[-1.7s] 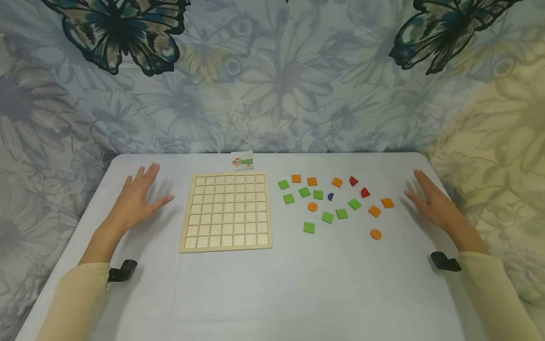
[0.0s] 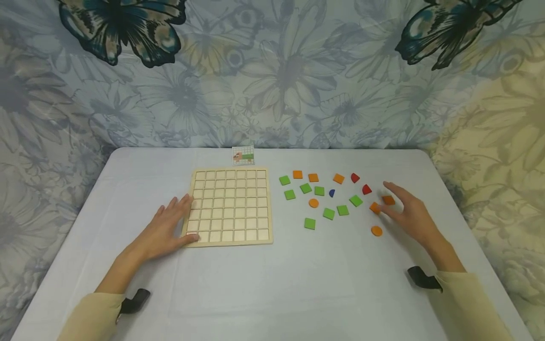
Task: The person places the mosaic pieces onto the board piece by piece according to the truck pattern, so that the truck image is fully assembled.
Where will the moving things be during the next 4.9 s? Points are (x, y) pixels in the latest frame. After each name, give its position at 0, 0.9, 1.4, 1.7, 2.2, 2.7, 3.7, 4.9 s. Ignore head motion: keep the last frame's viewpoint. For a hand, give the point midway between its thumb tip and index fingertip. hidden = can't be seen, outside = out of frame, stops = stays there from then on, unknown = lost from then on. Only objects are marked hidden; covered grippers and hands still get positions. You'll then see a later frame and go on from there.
green square tile: (310, 224) (310, 224) (310, 224) (310, 224) (310, 224) (310, 224) (308, 221) (287, 204)
right hand: (389, 197) (363, 208) (346, 213) (337, 216) (325, 222) (318, 226) (316, 220) (295, 204)

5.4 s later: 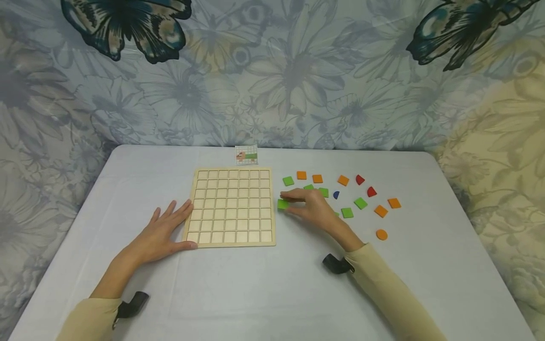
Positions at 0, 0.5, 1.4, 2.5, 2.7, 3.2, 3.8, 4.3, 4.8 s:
green square tile: (283, 204) (272, 199) (265, 202) stops
green square tile: (293, 196) (293, 196) (293, 196) (293, 196) (293, 196) (293, 196) (293, 197) (287, 200) (280, 204)
right hand: (290, 204) (280, 199) (272, 200) (291, 196) (295, 194) (300, 195) (300, 196) (294, 199) (288, 204)

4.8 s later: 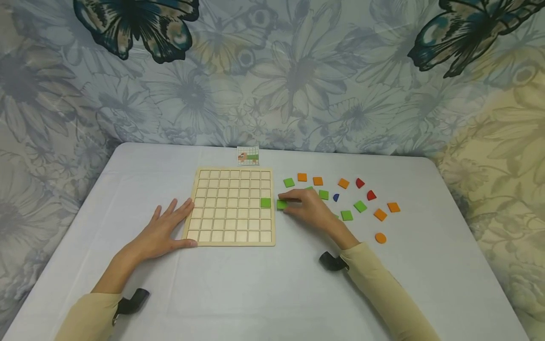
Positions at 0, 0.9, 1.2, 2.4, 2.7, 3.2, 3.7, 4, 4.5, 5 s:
green square tile: (281, 205) (272, 212) (269, 213) stops
right hand: (288, 204) (278, 212) (276, 212) (271, 214) (276, 212) (297, 208) (322, 208) (331, 213) (341, 219) (341, 217)

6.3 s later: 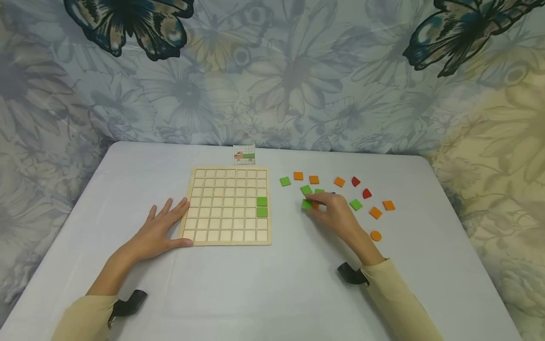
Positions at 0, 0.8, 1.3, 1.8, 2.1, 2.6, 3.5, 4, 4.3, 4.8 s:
green square tile: (307, 205) (294, 196) (283, 199) (272, 199) (264, 200) (255, 202) stops
right hand: (314, 206) (301, 197) (290, 198) (278, 200) (271, 201) (260, 202) (254, 202) (264, 195) (279, 191) (295, 191)

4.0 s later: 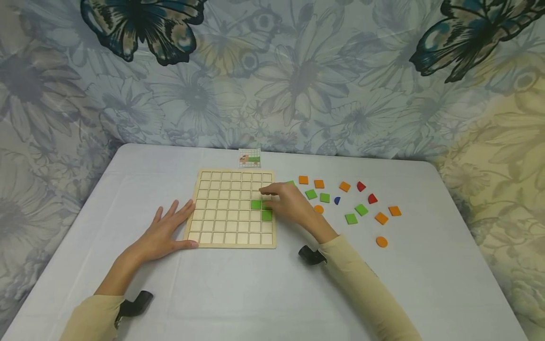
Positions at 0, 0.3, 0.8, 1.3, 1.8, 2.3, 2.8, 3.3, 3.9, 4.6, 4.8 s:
green square tile: (324, 198) (324, 198) (324, 198) (324, 198) (324, 198) (326, 198) (323, 195) (310, 198) (293, 199) (272, 205) (267, 207)
right hand: (269, 198) (284, 194) (300, 195) (320, 195) (332, 195) (334, 197) (331, 196) (318, 198) (302, 200) (279, 205) (275, 207)

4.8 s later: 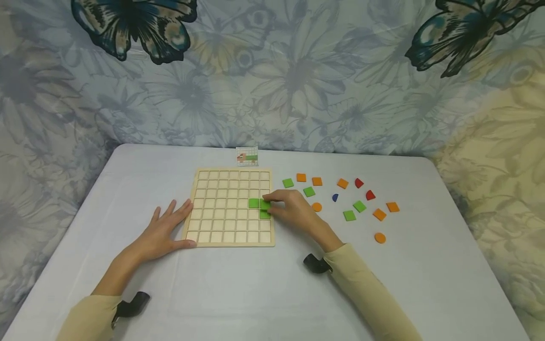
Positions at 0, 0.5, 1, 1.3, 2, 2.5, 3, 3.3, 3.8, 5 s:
green square tile: (265, 206) (256, 212) stops
right hand: (272, 206) (262, 212) (259, 214) (259, 215) (265, 211) (282, 203) (302, 194) (311, 191) (317, 190) (307, 192)

